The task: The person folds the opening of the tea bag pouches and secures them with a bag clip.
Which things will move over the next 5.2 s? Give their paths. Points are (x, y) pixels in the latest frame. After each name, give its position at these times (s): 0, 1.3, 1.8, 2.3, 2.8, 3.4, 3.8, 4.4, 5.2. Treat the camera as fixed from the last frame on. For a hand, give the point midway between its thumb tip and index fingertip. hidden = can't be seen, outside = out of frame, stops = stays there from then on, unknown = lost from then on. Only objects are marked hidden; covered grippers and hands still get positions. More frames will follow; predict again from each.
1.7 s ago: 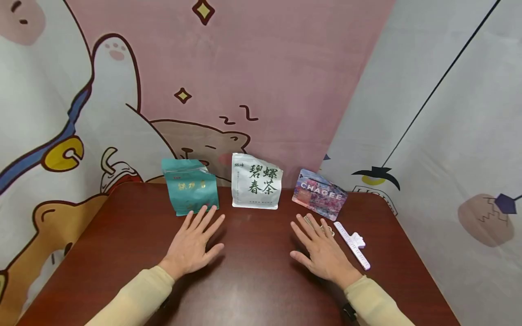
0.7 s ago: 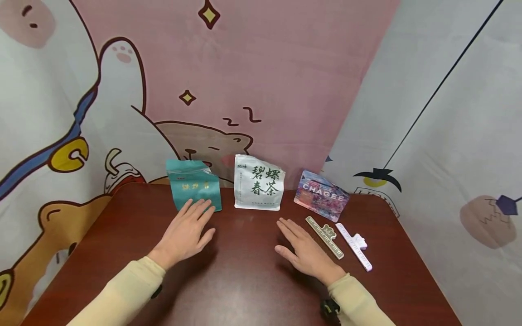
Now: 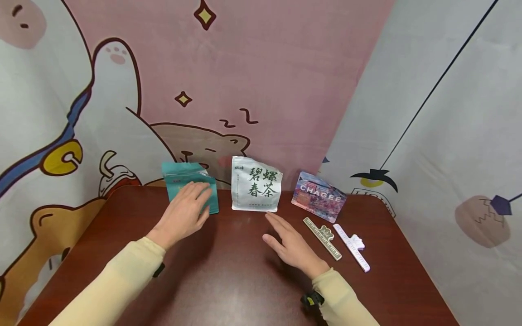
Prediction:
teal tea pouch: (190, 186) (194, 194) (195, 195) (199, 206) (202, 207) (203, 211) stops
left hand: (215, 198) (206, 169) (208, 172) (213, 179) (218, 184) (221, 189) (222, 188) (224, 192) (219, 192)
right hand: (270, 227) (234, 199) (226, 190) (226, 191) (227, 194) (229, 195) (229, 191) (227, 192) (225, 196)

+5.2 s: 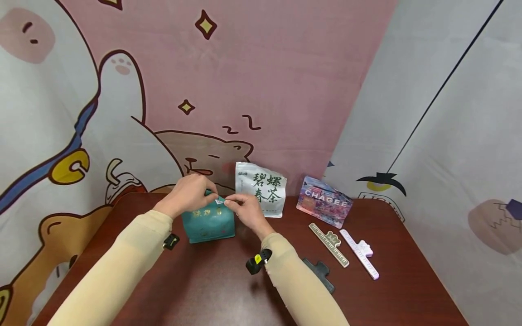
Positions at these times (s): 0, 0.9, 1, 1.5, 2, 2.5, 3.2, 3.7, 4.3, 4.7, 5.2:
right hand: (229, 202) (224, 201) (224, 202) (224, 202) (224, 202) (225, 202) (230, 204) (245, 210) (270, 219) (277, 226) (290, 238)

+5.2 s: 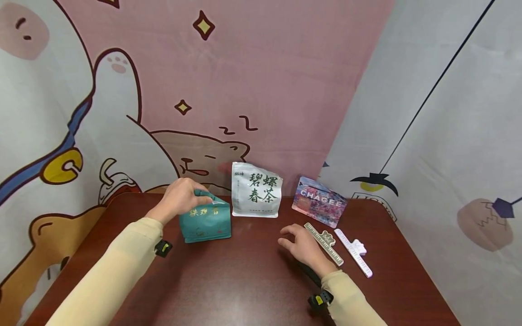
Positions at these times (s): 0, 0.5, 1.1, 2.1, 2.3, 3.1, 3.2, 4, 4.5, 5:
black bag clip: (312, 273) (312, 273) (312, 273) (314, 272) (313, 272) (316, 267) (316, 266) (311, 255) (302, 249) (291, 242)
right hand: (286, 238) (301, 249) (316, 257) (327, 269) (327, 269) (328, 265) (328, 264) (319, 252) (310, 246) (301, 238)

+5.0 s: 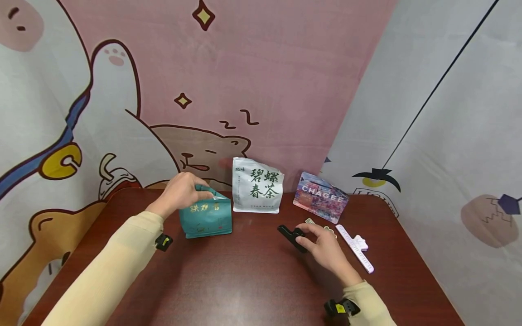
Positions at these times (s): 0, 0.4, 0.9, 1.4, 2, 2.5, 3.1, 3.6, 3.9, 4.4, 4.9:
black bag clip: (293, 238) (287, 232) (282, 227) (276, 223) (268, 218) (262, 214) (254, 208) (248, 202) (246, 201) (238, 199) (233, 198)
right hand: (302, 235) (297, 228) (292, 222) (286, 218) (278, 213) (272, 210) (264, 203) (259, 198) (256, 197) (246, 197) (243, 195)

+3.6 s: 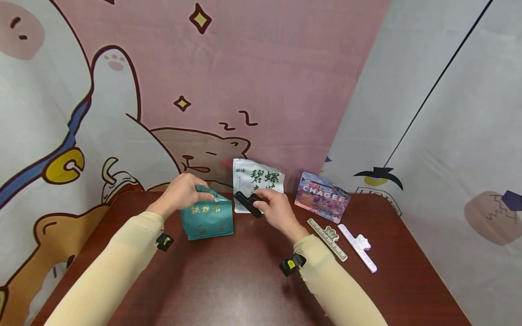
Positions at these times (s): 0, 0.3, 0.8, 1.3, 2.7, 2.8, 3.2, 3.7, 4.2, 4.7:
black bag clip: (249, 203) (246, 202) (237, 200) (233, 199) (227, 196) (226, 196) (223, 197) (223, 196) (216, 195) (215, 195)
left hand: (219, 198) (220, 197) (220, 197) (220, 198) (214, 199) (211, 199) (214, 199) (206, 200) (208, 201) (212, 199)
right hand: (259, 199) (256, 198) (247, 197) (243, 196) (235, 192) (235, 192) (232, 192) (231, 192) (226, 191) (224, 190)

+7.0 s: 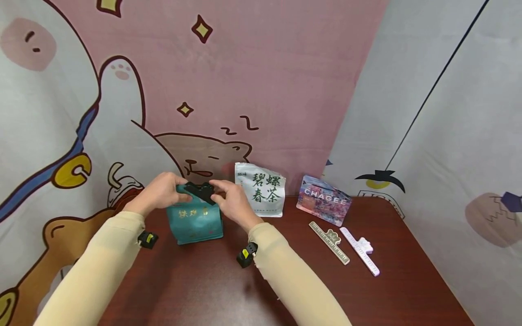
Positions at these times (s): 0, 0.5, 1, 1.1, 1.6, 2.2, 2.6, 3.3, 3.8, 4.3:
left hand: (198, 199) (205, 194) (222, 187) (225, 187) (244, 195) (257, 199) (260, 193) (269, 178) (270, 173) (272, 175)
right hand: (215, 189) (229, 194) (247, 200) (250, 201) (263, 205) (279, 212) (287, 212) (294, 203) (294, 193) (292, 187)

